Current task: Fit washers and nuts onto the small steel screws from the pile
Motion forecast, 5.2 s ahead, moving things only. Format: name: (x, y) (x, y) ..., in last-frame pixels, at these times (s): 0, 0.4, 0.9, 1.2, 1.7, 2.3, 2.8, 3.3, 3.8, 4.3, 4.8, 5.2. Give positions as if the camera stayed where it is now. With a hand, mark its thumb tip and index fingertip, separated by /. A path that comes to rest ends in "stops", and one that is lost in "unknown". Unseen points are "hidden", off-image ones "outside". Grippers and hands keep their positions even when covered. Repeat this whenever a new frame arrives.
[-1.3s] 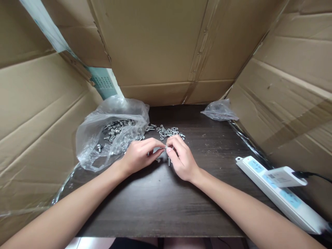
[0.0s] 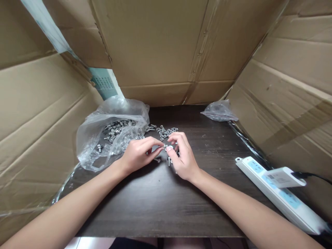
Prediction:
right hand: (169, 147)/(168, 144) (171, 143)/(171, 156) (171, 149)/(168, 148) (171, 148)/(167, 151) (170, 148)/(167, 149) (168, 147)/(167, 154) (168, 146)/(167, 154) (167, 149)/(166, 149) (167, 146)/(165, 150) (167, 147)/(166, 150) (168, 149)/(165, 147) (168, 147)/(166, 151)

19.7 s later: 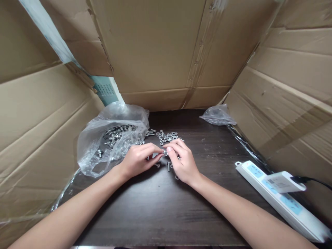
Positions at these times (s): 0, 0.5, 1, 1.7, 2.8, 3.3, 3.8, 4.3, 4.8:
right hand: (168, 147)/(162, 150) (168, 148)/(160, 147) (167, 148)/(159, 148) (168, 149)/(160, 149) (168, 150)/(168, 160) stops

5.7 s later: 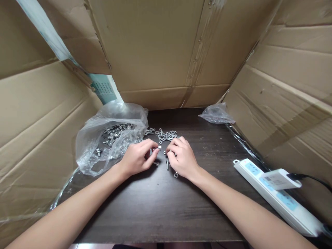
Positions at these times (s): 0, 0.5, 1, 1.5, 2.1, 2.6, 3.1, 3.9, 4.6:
small steel screw with washer: (159, 147) (154, 145) (153, 146) (155, 145) hidden hidden hidden hidden hidden
small steel screw: (156, 164) (156, 164) (155, 161) (157, 154) (162, 152) (161, 153) stops
small steel nut: (160, 147) (155, 144) (154, 146) (156, 144) hidden hidden hidden hidden hidden
left hand: (157, 150)/(157, 150) (153, 147)/(153, 148) (150, 146)/(151, 150) (152, 146)/(154, 145) (159, 154)/(160, 153) (160, 156)/(160, 156) stops
right hand: (170, 150)/(167, 157) (169, 151)/(163, 156) (154, 165)/(157, 163) (161, 152)/(160, 155) (164, 150)/(165, 158) (165, 152)/(167, 162) (165, 154)/(166, 162) (165, 155)/(167, 162) (166, 154)/(169, 163)

